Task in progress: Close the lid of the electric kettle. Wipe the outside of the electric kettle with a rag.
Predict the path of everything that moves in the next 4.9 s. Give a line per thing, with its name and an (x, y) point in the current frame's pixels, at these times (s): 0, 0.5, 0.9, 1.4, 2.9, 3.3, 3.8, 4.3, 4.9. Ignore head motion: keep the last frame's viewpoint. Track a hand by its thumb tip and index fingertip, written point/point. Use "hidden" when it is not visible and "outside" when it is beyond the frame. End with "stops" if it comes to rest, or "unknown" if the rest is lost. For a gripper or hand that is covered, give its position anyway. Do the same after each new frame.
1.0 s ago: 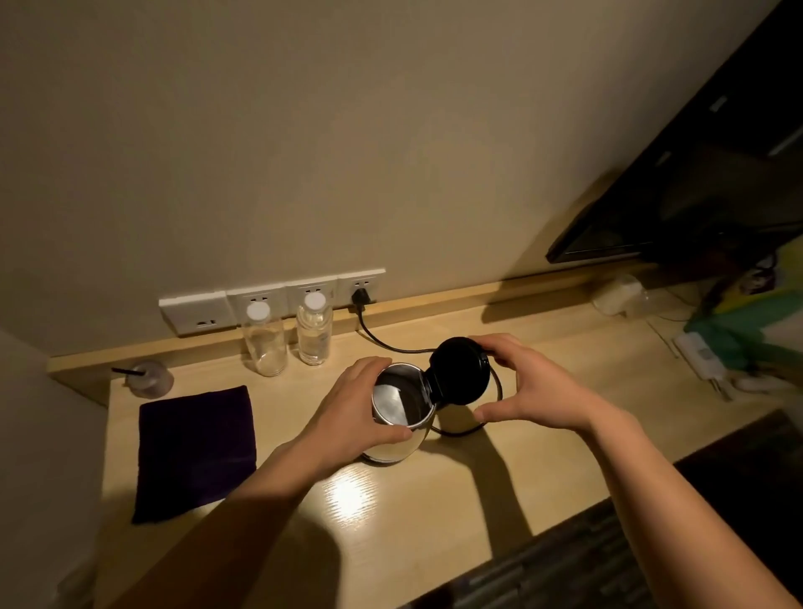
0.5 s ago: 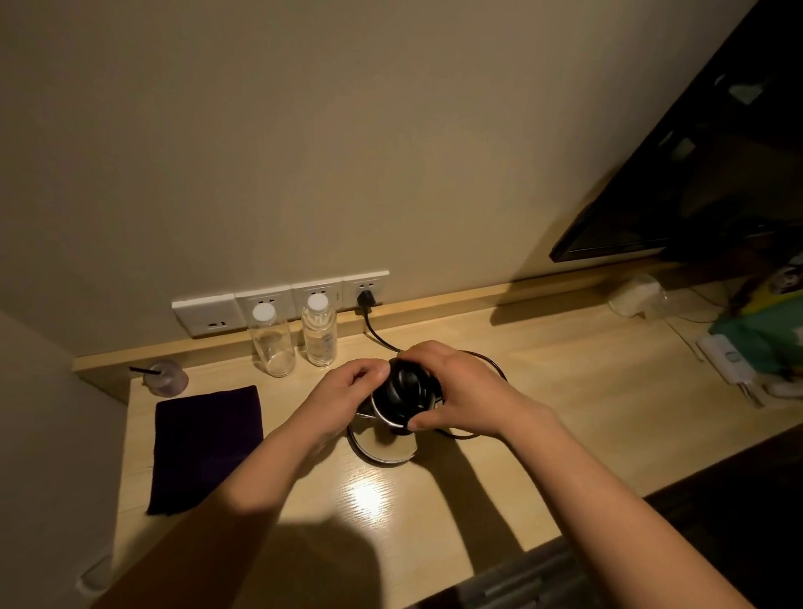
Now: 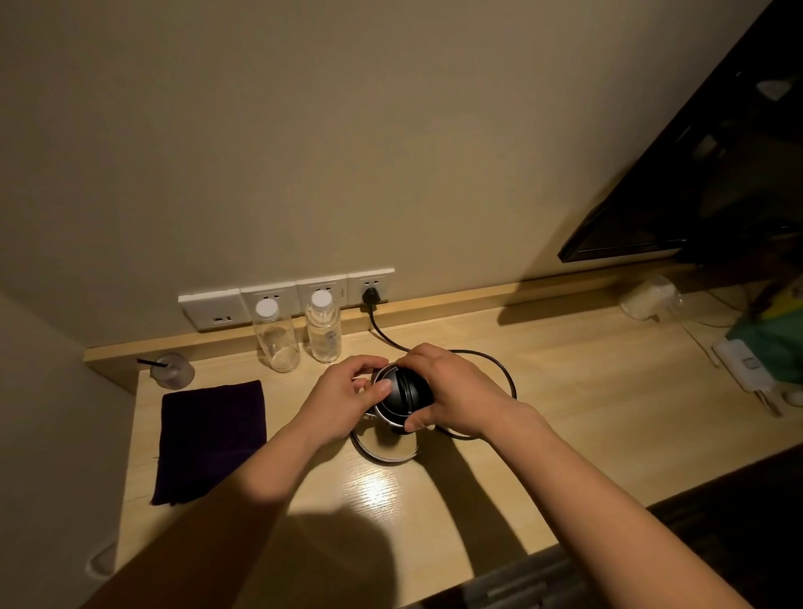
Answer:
purple rag: (211, 439) (211, 439) (211, 439) (216, 434) (394, 345) (385, 358) (377, 356) (348, 370) (348, 385)
left hand: (388, 383)/(388, 361) (271, 367)/(272, 365) (177, 418)/(159, 436) (187, 434)/(171, 446) (402, 338)/(413, 355) (388, 347)/(400, 367) (370, 344)/(389, 366) (352, 363)/(375, 368) (367, 381)/(369, 370)
right hand: (404, 427)/(394, 362) (301, 387)/(310, 348) (250, 412)/(261, 413) (252, 413)/(253, 416) (407, 432)/(410, 359) (405, 426)/(414, 363) (393, 425)/(417, 371) (376, 410)/(425, 388) (389, 393)/(427, 402)

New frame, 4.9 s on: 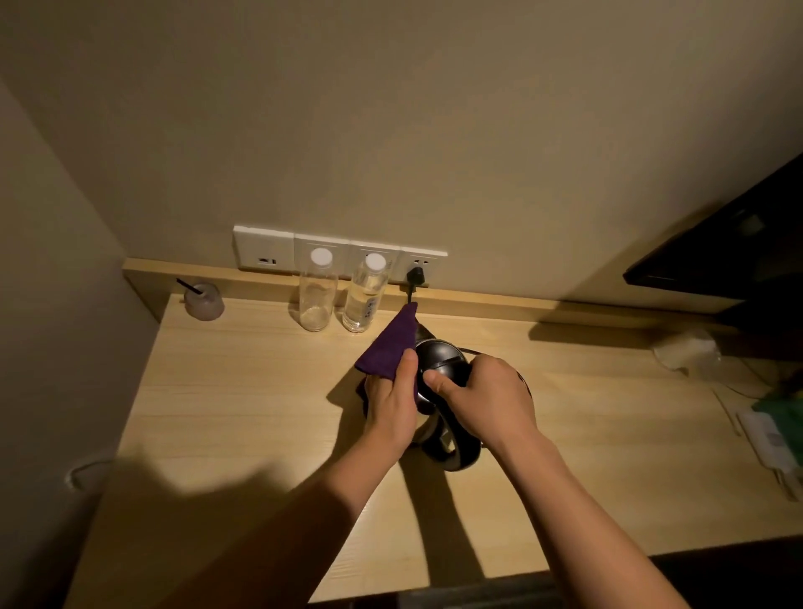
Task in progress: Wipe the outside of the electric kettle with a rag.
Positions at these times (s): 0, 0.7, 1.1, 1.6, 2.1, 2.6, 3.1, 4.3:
purple rag: (390, 350) (389, 365) (389, 370) (378, 399) (304, 424) (231, 395) (216, 373) (213, 368)
left hand: (409, 351)/(409, 343) (408, 365)/(398, 349) (410, 371)/(409, 359) (402, 396)/(402, 395) (263, 386)/(304, 384) (205, 359)/(229, 368) (191, 335)/(196, 344) (220, 358)/(204, 317)
right hand: (427, 369)/(465, 387) (419, 363)/(456, 382) (420, 362)/(456, 380) (425, 361)/(455, 380) (392, 350)/(413, 330) (279, 363)/(281, 374) (263, 356)/(259, 359) (215, 384)/(239, 324)

